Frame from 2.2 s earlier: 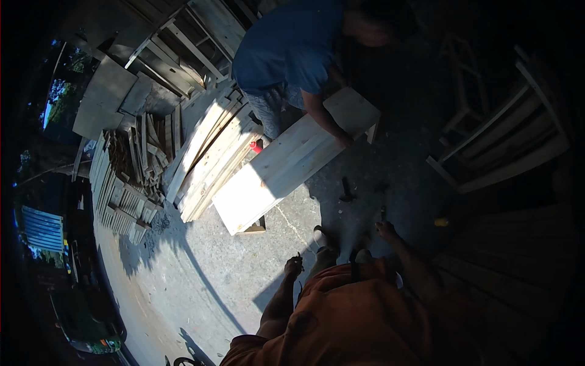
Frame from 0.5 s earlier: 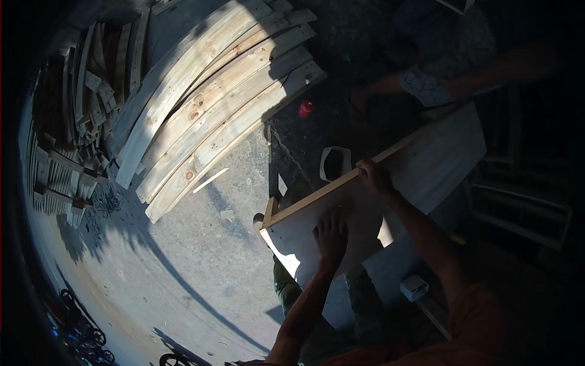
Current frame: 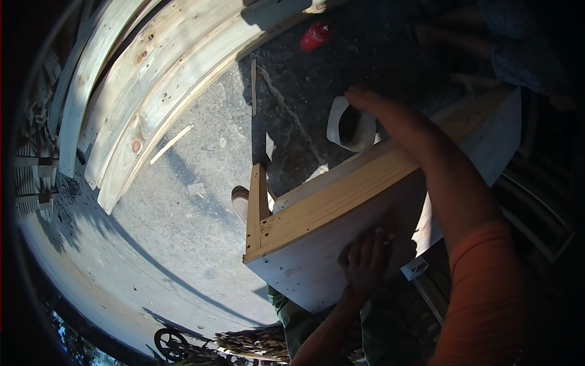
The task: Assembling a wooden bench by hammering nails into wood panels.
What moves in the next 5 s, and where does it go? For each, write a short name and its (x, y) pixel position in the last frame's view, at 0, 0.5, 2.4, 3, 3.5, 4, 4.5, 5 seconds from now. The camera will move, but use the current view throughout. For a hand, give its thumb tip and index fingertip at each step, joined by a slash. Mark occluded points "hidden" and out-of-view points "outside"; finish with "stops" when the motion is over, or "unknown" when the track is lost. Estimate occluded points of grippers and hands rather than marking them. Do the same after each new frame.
wooden bench: (388, 197) (389, 196) (371, 64) stops
claw hammer with black handle: hidden hidden (440, 181) (439, 189) (433, 197) (436, 203) (440, 215) (402, 252)
white plastic nail container: (352, 124) (343, 105) (413, 214) (417, 222) stops
pinkish bundle of nails: (384, 237) (365, 238) hidden hidden hidden hidden (429, 255) (381, 292)
left hand: (384, 241)/(375, 230) (373, 240)/(365, 231) (408, 209)/(411, 203) (415, 214)/(417, 207) (422, 214)/(423, 207) (434, 211)/(435, 207) (428, 259)/(432, 255) (388, 289)/(381, 290)
right hand: (347, 104)/(346, 102) (357, 79)/(355, 80) (414, 173)/(414, 169) (432, 208)/(439, 205) (427, 211)/(427, 210) (434, 218)/(431, 216) (430, 245)/(427, 241) (393, 277)/(392, 269)

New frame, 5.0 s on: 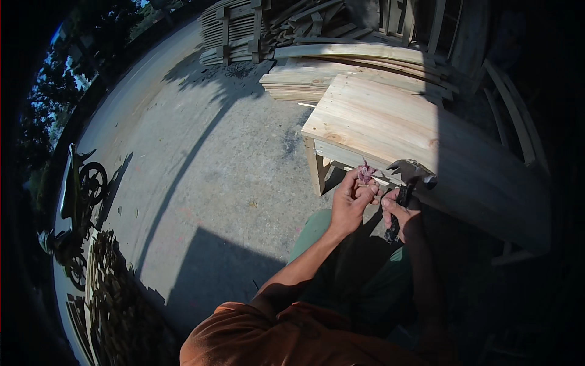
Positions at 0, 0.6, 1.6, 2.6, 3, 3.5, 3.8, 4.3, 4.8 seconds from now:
claw hammer with black handle: (404, 194) (352, 251) (353, 216) (336, 124) (325, 122) (337, 114) (334, 115) (335, 118) (334, 110)
pinkish bundle of nails: (366, 173) (293, 110) (310, 107) (306, 109) (297, 109) (308, 102) stops
left hand: (372, 188)/(367, 171) (300, 121)/(298, 110) (309, 126)/(312, 107) (313, 128)/(312, 106) (303, 132)/(301, 109) (309, 124)/(310, 102) stops
right hand: (383, 199)/(385, 201) (346, 254)/(349, 255) (330, 220)/(335, 214) (333, 130)/(343, 126) (322, 131)/(333, 126) (325, 122)/(338, 118) (324, 124)/(337, 120) (324, 128)/(334, 123) (321, 123)/(333, 120)

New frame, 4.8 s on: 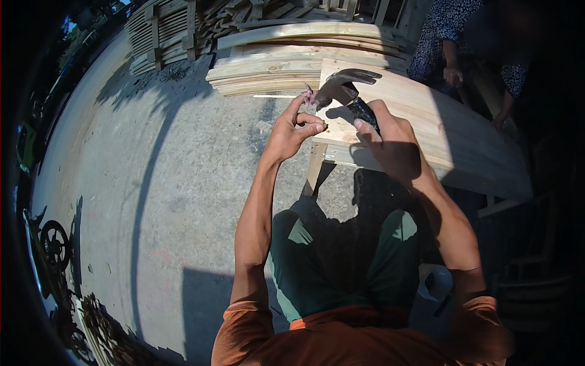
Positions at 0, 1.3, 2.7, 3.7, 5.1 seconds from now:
claw hammer with black handle: (358, 106) (353, 123) (371, 113) (444, 75) (363, 100)
left hand: (322, 126)/(308, 95) (324, 130)/(307, 98) (317, 121)/(301, 98) (334, 102)/(305, 86) (323, 99)/(304, 94)
right hand: (359, 126)/(369, 121) (355, 136)/(365, 128) (367, 127)/(375, 127) (462, 14)/(449, 26) (359, 96)/(366, 112)

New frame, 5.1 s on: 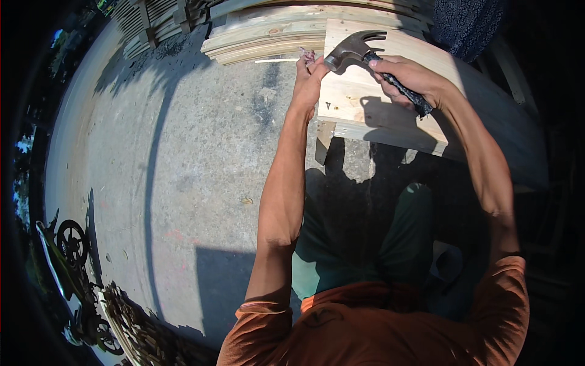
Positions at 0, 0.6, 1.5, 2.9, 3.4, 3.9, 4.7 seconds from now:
claw hammer with black handle: (377, 69) (419, 48) (497, 139) hidden hidden (405, 149) (389, 142)
pinkish bundle of nails: (307, 56) (309, 56) (321, 56) hidden hidden (326, 222) (259, 94)
left hand: (329, 66)/(307, 60) (332, 64)/(310, 57) (342, 64)/(320, 59) (441, 250)/(445, 243) (452, 256)/(459, 249) (347, 246)/(334, 227) (271, 118)/(266, 100)
right hand: (372, 64)/(381, 82) (391, 27)/(402, 40) (480, 143)/(485, 134) (419, 243)/(424, 241) (427, 240)/(433, 234) (406, 169)/(414, 153) (377, 146)/(388, 153)

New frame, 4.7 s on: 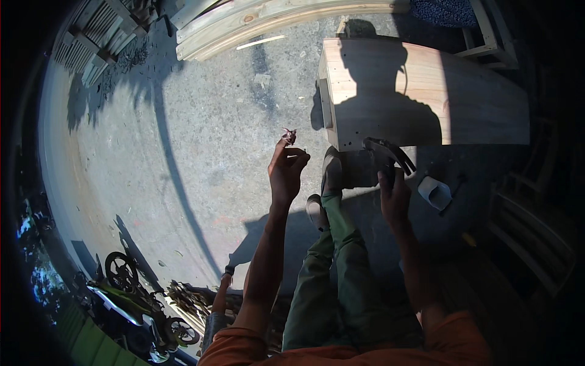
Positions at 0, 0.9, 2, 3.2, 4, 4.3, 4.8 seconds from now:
claw hammer with black handle: (387, 167) (379, 172) (356, 119) (303, 155) (309, 174) (311, 181) (302, 250)
pinkish bundle of nails: (289, 136) (326, 32) (367, 36) (364, 50) (369, 46) (360, 49) outside
left hand: (306, 157)/(296, 139) (323, 48)/(329, 41) (348, 50)/(370, 40) (356, 56)/(363, 53) (361, 57)/(369, 54) (353, 60)/(360, 57) (335, 9)/outside
right hand: (380, 174)/(386, 171) (367, 172)/(362, 180) (348, 115)/(347, 129) (298, 153)/(294, 155) (302, 149)/(299, 146) (307, 180)/(310, 187) (300, 245)/(294, 252)

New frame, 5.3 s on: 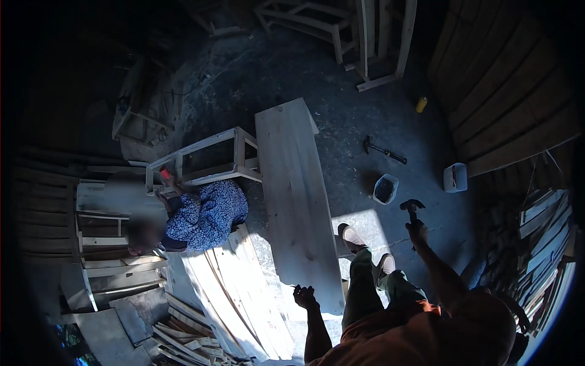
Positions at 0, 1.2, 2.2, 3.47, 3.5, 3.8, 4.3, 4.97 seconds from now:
claw hammer with black handle: (413, 218) (317, 105) (267, 110) (295, 274) (296, 282) (295, 296) (312, 296) (312, 301)
pinkish bundle of nails: (298, 289) (245, 150) (251, 148) (308, 326) (309, 327) (294, 317) (286, 297) (291, 295)
left hand: (303, 285)/(298, 283) (250, 149)/(249, 150) (255, 145)/(252, 147) (308, 326)/(308, 325) (307, 326)/(307, 325) (294, 316)/(294, 315) (289, 300)/(290, 298) (296, 297)/(295, 296)
right hand: (408, 224)/(413, 224) (307, 114)/(312, 116) (264, 112)/(268, 115) (304, 277)/(305, 271) (303, 285)/(304, 279) (302, 303)/(301, 296) (313, 303)/(318, 295) (313, 304)/(312, 297)

